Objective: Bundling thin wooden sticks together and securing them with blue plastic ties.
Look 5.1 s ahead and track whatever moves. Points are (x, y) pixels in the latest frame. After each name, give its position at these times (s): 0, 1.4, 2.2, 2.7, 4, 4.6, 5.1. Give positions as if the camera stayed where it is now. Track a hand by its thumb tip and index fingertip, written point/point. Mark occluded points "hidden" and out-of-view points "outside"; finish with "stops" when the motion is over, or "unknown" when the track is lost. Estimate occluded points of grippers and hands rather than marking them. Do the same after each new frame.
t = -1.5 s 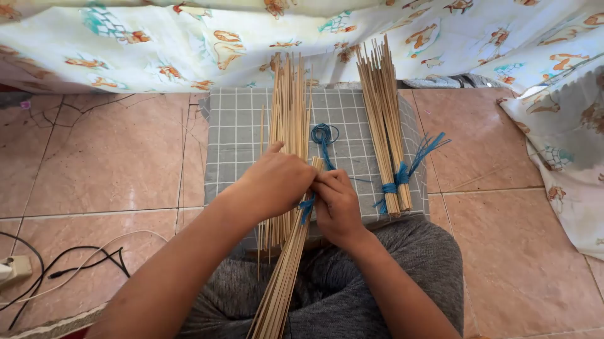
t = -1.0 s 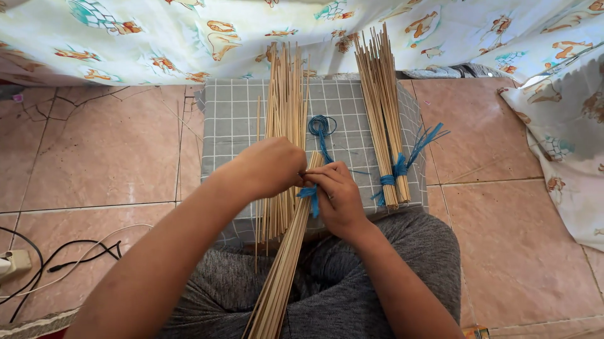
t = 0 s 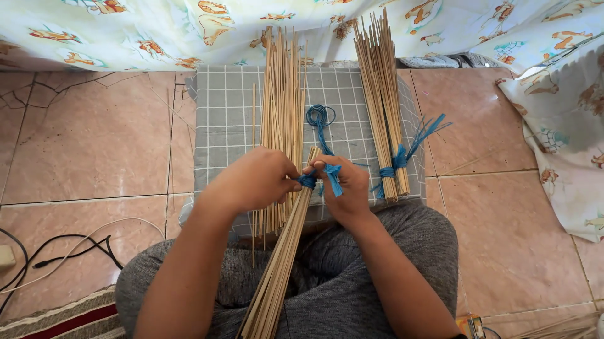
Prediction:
blue plastic tie: (311, 179) (326, 170) (329, 167) (327, 165) (323, 167) (316, 169) (315, 173)
left hand: (289, 183)/(296, 184) (323, 177)/(319, 178) (317, 165)/(320, 165) (313, 164)/(317, 163) (307, 161)/(314, 163) (307, 172)/(316, 175) (307, 173)/(313, 175)
right hand: (315, 160)/(307, 163) (324, 157)/(319, 152) (329, 149)/(327, 159) (332, 147)/(326, 152) (331, 166)/(357, 113) (316, 175)/(315, 163) (324, 169)/(317, 169)

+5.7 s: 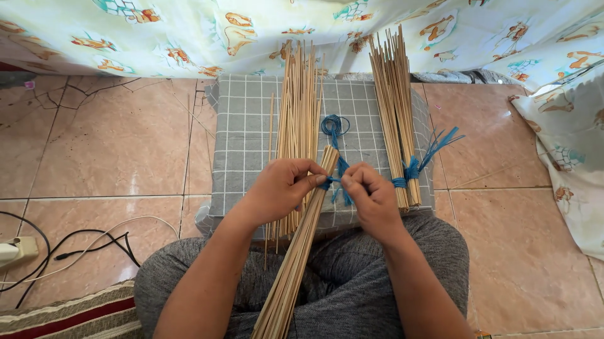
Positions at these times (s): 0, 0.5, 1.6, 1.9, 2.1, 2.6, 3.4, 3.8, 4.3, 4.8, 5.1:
tied bundle of thin wooden sticks: (298, 250) (297, 249) (337, 242) (432, 174) (452, 145) (453, 132) (406, 114) (397, 121) stops
blue plastic tie: (328, 182) (319, 182) (494, 234) (542, 248) (523, 250) (473, 253) (408, 183) stops
left hand: (319, 179)/(325, 181) (302, 167)/(302, 174) (219, 113)/(226, 113) (219, 134)/(225, 134) (260, 163)/(259, 159) (272, 165)/(265, 161) (282, 166)/(273, 159) (276, 161)/(265, 150) (277, 147)/(269, 144) (283, 135)/(282, 133) (291, 142)/(287, 136)
right hand: (345, 177)/(353, 200) (352, 186)/(361, 213) (462, 181)/(460, 167) (528, 245)/(538, 220) (507, 243)/(523, 213) (481, 224)/(486, 204) (406, 179)/(419, 164) (368, 171)/(372, 163) (279, 190)/(313, 150) (297, 178)/(319, 144) (299, 174)/(319, 138)

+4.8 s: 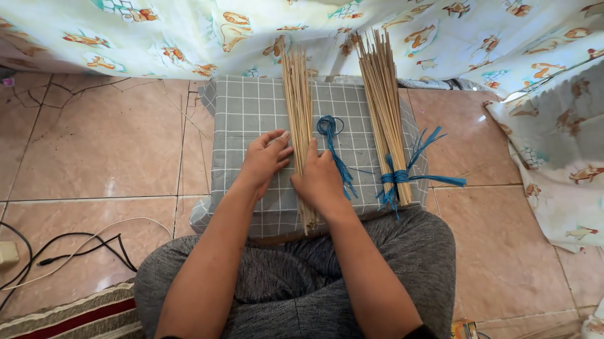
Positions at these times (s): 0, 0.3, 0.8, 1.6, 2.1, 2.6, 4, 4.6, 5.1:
bunch of thin wooden sticks: (302, 139) (303, 133) (316, 137) (266, 110) (263, 84) (275, 85) (318, 83) (369, 102) (361, 100)
left hand: (287, 133)/(283, 132) (294, 140)/(287, 135) (298, 146)/(288, 140) (279, 127)/(287, 146) (299, 123)/(290, 130) (301, 131)/(303, 132) (324, 156)/(329, 154) (330, 166)/(321, 172) (325, 160)/(319, 169)
right hand: (298, 175)/(317, 143) (298, 171)/(317, 137) (315, 161)/(322, 138) (304, 198)/(312, 166) (318, 208)/(316, 186) (335, 195)/(323, 191) (332, 160)/(382, 55) (296, 140)/(331, 70) (300, 123)/(309, 110)

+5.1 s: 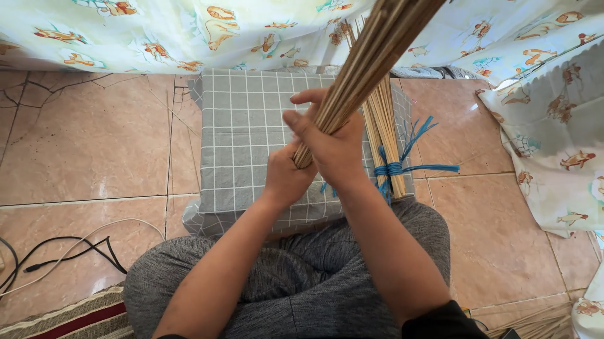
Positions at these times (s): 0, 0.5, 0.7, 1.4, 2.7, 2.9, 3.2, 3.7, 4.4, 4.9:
bunch of thin wooden sticks: (349, 89) (338, 82) (337, 82) (265, 85) (119, 103) (94, 125) (87, 102) (233, 74) (312, 65) (194, 78)
long blue plastic tie: (327, 188) (327, 188) (327, 188) (327, 188) (281, 156) (288, 162) (314, 164) (392, 188) (288, 175) (343, 191)
left hand: (316, 152)/(310, 161) (307, 155)/(298, 165) (309, 160)/(301, 168) (292, 139)/(299, 147) (163, 96)/(171, 106) (105, 101)/(118, 112) (135, 93)/(146, 106) (244, 152)/(237, 160) (271, 162)/(260, 174) (259, 117)/(263, 130)
right hand: (288, 114)/(297, 101) (279, 122)/(291, 129) (282, 122)/(292, 137) (357, 93)/(357, 90) (411, 200)/(404, 183) (449, 218)/(438, 197) (508, 239)/(497, 227) (552, 281)/(553, 265) (299, 189)/(298, 150) (356, 155)/(353, 138)

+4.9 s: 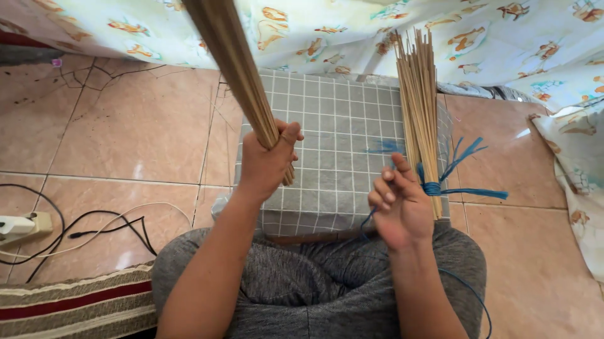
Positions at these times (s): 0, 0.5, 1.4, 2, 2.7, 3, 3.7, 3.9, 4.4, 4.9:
bunch of thin wooden sticks: (243, 80) (255, 85) (283, 91) (208, 164) (253, 185) (230, 185) (263, 190) (286, 191) (168, 197) (210, 211)
long blue plastic tie: (376, 209) (370, 162) (353, 167) (340, 183) (388, 183) (376, 188) (391, 196) (377, 162) (331, 155) (388, 228)
left hand: (301, 124)/(302, 137) (308, 133)/(315, 163) (342, 175)/(292, 135) (316, 226)/(312, 215) (357, 232)/(337, 215) (345, 231)/(335, 215) (373, 240)/(354, 227) (380, 214)/(362, 209) (311, 165)/(309, 156) (356, 247)/(350, 242)
right hand: (395, 173)/(394, 155) (342, 190)/(341, 173) (333, 204)/(337, 209) (326, 218)/(339, 213) (423, 209)/(359, 176) (394, 182)/(386, 170) (429, 195)/(428, 149) (470, 171)/(490, 141) (369, 209)/(363, 199) (412, 170)/(404, 165)

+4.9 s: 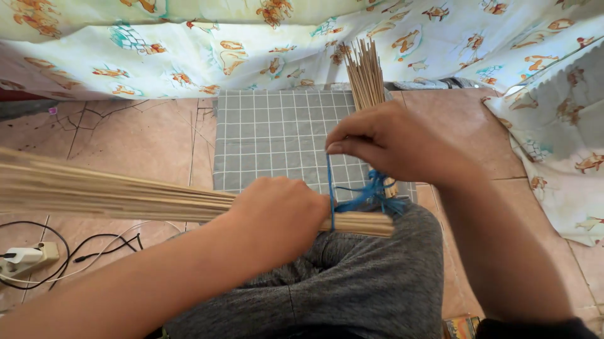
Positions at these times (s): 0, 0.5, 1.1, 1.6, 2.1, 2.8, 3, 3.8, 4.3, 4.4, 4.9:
bunch of thin wooden sticks: (179, 202) (157, 200) (162, 199) (171, 207) (178, 202) (169, 196) (173, 189) (173, 194) (177, 212) (186, 221) (162, 210)
long blue plastic tie: (332, 202) (289, 159) (321, 172) (345, 223) (329, 178) (336, 180) (326, 169) (324, 184) (340, 235) (345, 232) (327, 221)
left hand: (306, 221)/(303, 219) (267, 170)/(265, 172) (293, 183)/(287, 186) (315, 220)/(304, 223) (302, 190)/(296, 196) (306, 191)/(299, 191) (299, 172)/(291, 178) (301, 174)/(296, 169) (312, 211)/(306, 216) (311, 216)/(309, 209) (295, 205)/(288, 210)
right hand: (338, 150)/(333, 148) (310, 226)/(309, 217) (327, 197)/(328, 205) (377, 175)/(363, 170) (330, 239)/(316, 227) (336, 213)/(339, 216) (338, 246)/(335, 232) (326, 262)/(323, 258) (351, 168)/(344, 159) (332, 189)/(321, 187) (359, 258)/(353, 244)

